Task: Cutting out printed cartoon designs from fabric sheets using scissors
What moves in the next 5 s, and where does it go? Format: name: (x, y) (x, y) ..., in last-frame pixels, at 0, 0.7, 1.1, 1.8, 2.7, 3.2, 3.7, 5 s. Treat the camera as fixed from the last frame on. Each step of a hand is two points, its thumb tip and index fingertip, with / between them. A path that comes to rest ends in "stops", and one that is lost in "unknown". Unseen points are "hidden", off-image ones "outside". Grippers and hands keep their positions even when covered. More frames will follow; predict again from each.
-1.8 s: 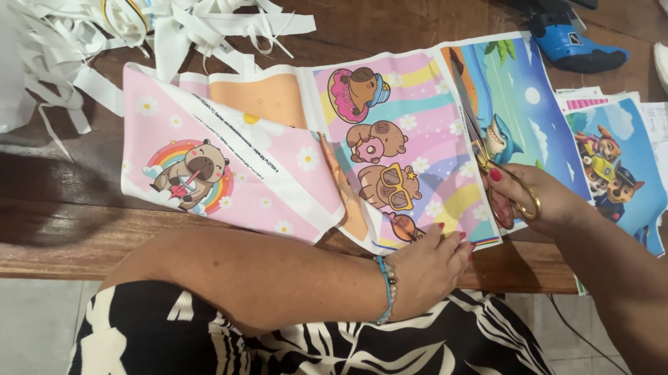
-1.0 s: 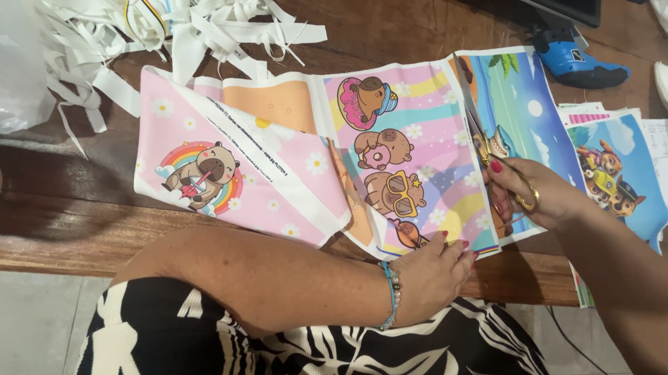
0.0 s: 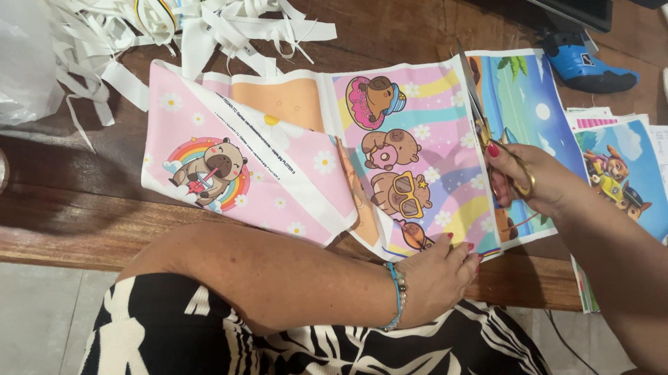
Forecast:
gold-handled scissors: (483, 130) (480, 114) (478, 103) (479, 100) (611, 251) (613, 256) (621, 259) (557, 293)
shark beach print fabric panel: (524, 130) (524, 130) (524, 130) (524, 130) (524, 130) (519, 162) (523, 146) (447, 130)
left hand: (446, 298)/(476, 274) (445, 299)/(476, 273) (447, 298)/(474, 277) (444, 297)/(474, 273) (499, 208)/(508, 189) (504, 92)/(475, 64) (505, 52)/(514, 21) (462, 176)/(470, 179)
right hand: (487, 148)/(495, 178) (484, 133)/(491, 159) (480, 121)/(489, 148) (479, 126)/(484, 144) (587, 268)/(580, 262) (590, 278)/(581, 270) (598, 281)/(588, 275) (585, 318)/(537, 325)

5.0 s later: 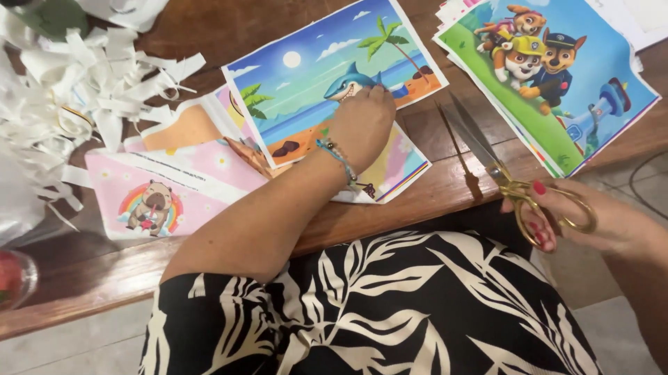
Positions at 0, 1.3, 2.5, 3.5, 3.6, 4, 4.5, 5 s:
gold-handled scissors: (500, 175) (477, 135) (474, 136) (470, 137) (471, 137) (470, 136) (470, 138) (466, 131)
left hand: (371, 113)/(381, 111) (387, 120)/(398, 111) (430, 162)/(405, 111) (426, 158)/(403, 107) (422, 156)/(403, 108) (413, 152)/(402, 107) stops
right hand: (528, 186)/(501, 214) (483, 154)/(480, 172) (470, 165)/(481, 173) (468, 165)/(480, 174) (467, 166)/(477, 171) (468, 165)/(483, 175) (467, 169)/(485, 182) (462, 162)/(479, 173)

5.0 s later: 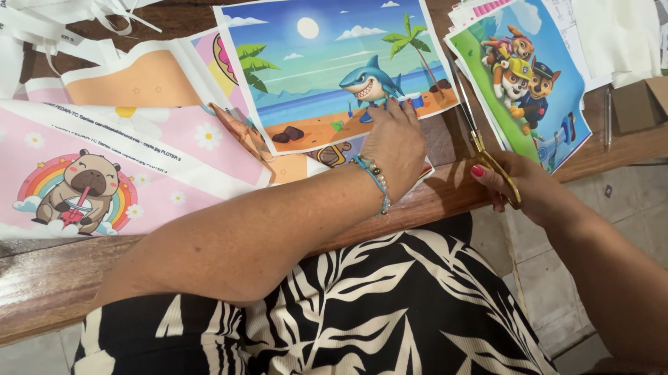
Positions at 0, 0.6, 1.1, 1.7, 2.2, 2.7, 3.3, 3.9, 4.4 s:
gold-handled scissors: (477, 141) (476, 136) (475, 130) (472, 126) (471, 123) (469, 119) (467, 112) (467, 108) (463, 103)
right hand: (472, 171)/(481, 182) (470, 167)/(483, 181) (471, 160)/(489, 177) (467, 157)/(489, 175) (465, 154)/(487, 174) (463, 148)/(489, 175) (460, 140)/(485, 165) (458, 134)/(487, 161) (455, 130)/(485, 158)

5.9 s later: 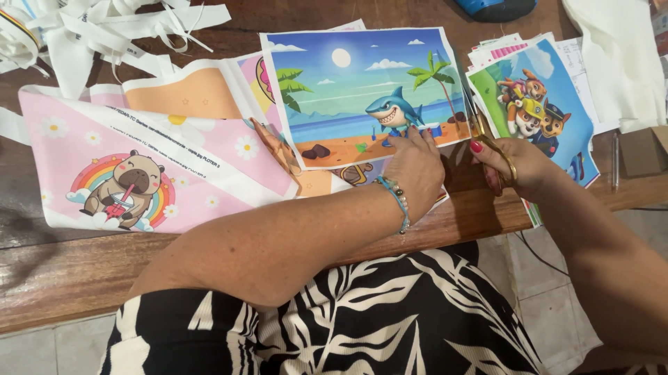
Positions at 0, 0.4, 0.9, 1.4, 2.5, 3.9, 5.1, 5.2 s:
gold-handled scissors: (479, 123) (477, 116) (475, 115) (473, 110) (470, 100) (464, 84) (461, 75) (462, 76)
right hand: (470, 145)/(493, 181) (471, 135)/(471, 160) (471, 134)/(473, 156) (469, 129)/(473, 155) (467, 118)/(476, 142) (460, 98)/(463, 126) (453, 85)/(461, 116) (454, 85)/(462, 117)

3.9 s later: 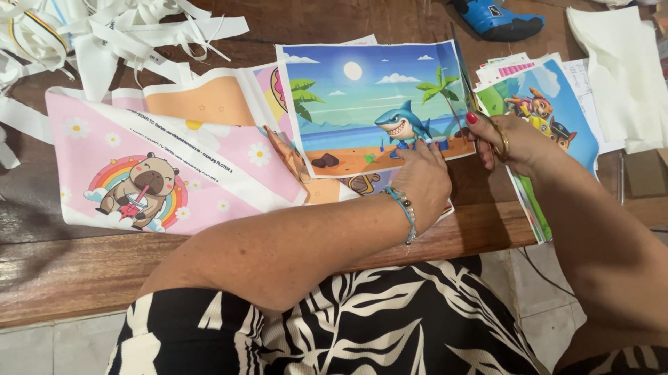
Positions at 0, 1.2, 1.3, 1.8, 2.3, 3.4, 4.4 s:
gold-handled scissors: (473, 101) (470, 92) (471, 93) (470, 93) (469, 88) (478, 91) (498, 183)
shark beach print fabric panel: (377, 107) (377, 107) (377, 107) (377, 107) (377, 107) (377, 107) (402, 131)
left hand: (434, 193)/(440, 155) (439, 189)/(437, 155) (437, 190)/(435, 154) (440, 195)/(437, 158) (441, 192)/(437, 157) (445, 207)/(433, 151) (472, 136)/(457, 143)
right hand: (468, 114)/(470, 142) (462, 101)/(468, 131) (463, 102)/(470, 133) (461, 101)/(475, 134) (459, 96)/(473, 128) (469, 105)/(476, 127) (498, 222)/(492, 215)

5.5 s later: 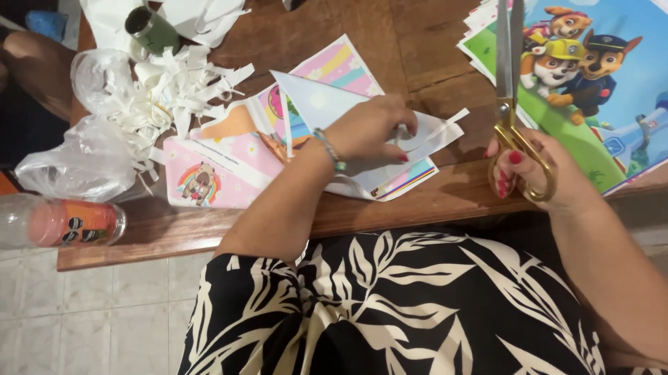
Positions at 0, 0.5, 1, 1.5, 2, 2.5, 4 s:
gold-handled scissors: (505, 112) (501, 113) (508, 109) (516, 109) (524, 109) (520, 109) (523, 100)
shark beach print fabric panel: (350, 117) (350, 117) (350, 117) (331, 124) (387, 69) (375, 93) (363, 103)
thin white fabric strip: (438, 130) (276, 67) hidden hidden hidden hidden hidden
left hand: (405, 161)/(410, 137) (265, 76)/(267, 73) (392, 150)/(388, 116) (412, 109)/(425, 91) outside (295, 100)/(290, 83) (417, 263)/(430, 255)
right hand: (506, 156)/(491, 157) (507, 158)/(492, 154) (515, 152)/(493, 151) (528, 151)/(498, 151) (532, 148)/(506, 152) (526, 149)/(498, 151) (526, 161)/(485, 128)

